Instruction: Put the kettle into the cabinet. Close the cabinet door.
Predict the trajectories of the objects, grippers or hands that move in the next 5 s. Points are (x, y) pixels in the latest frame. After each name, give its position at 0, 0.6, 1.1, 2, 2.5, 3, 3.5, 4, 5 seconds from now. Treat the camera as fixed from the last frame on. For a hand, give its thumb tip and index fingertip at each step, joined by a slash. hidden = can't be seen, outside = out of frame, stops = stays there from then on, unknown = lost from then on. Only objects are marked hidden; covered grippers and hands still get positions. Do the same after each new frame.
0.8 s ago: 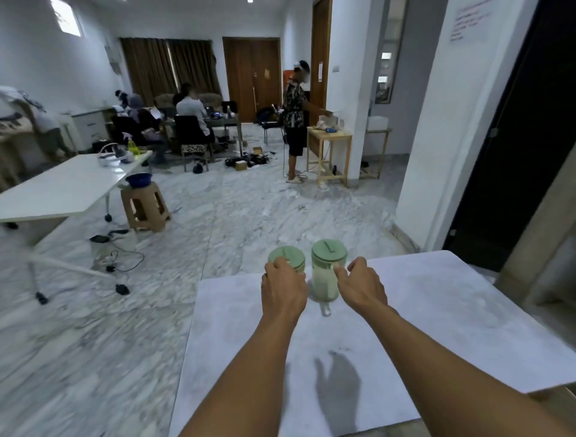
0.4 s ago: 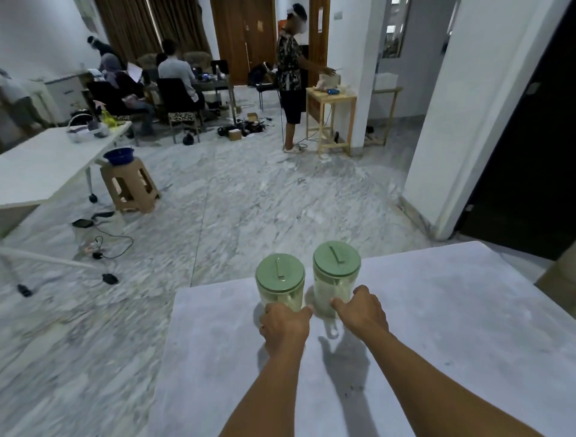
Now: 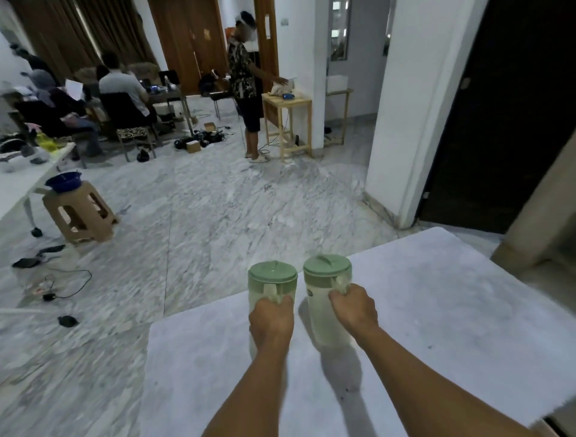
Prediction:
translucent pitcher with green lid: (273, 305) outside hidden outside outside outside stops
translucent pitcher with green lid: (328, 300) outside hidden hidden hidden outside stops
left hand: (286, 295)/(276, 306) outside unknown
right hand: (333, 291)/(339, 295) outside unknown

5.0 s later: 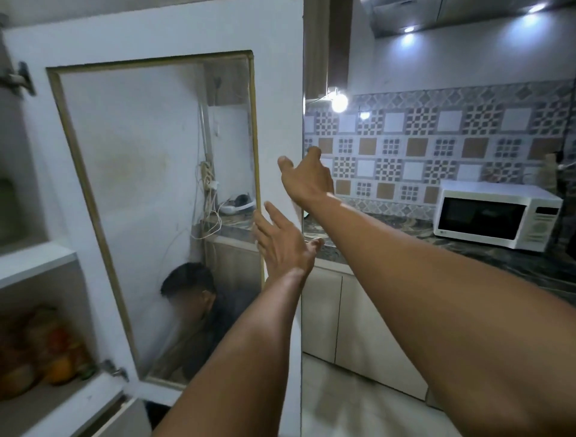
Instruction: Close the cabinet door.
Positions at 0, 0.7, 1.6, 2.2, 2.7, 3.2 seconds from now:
wood-framed glass cabinet door: (167, 230) (152, 263) outside outside outside outside
left hand: (319, 237)/(263, 203) (247, 259)/(196, 246) unknown
right hand: (284, 155)/(306, 153) (204, 168)/(216, 187) unknown

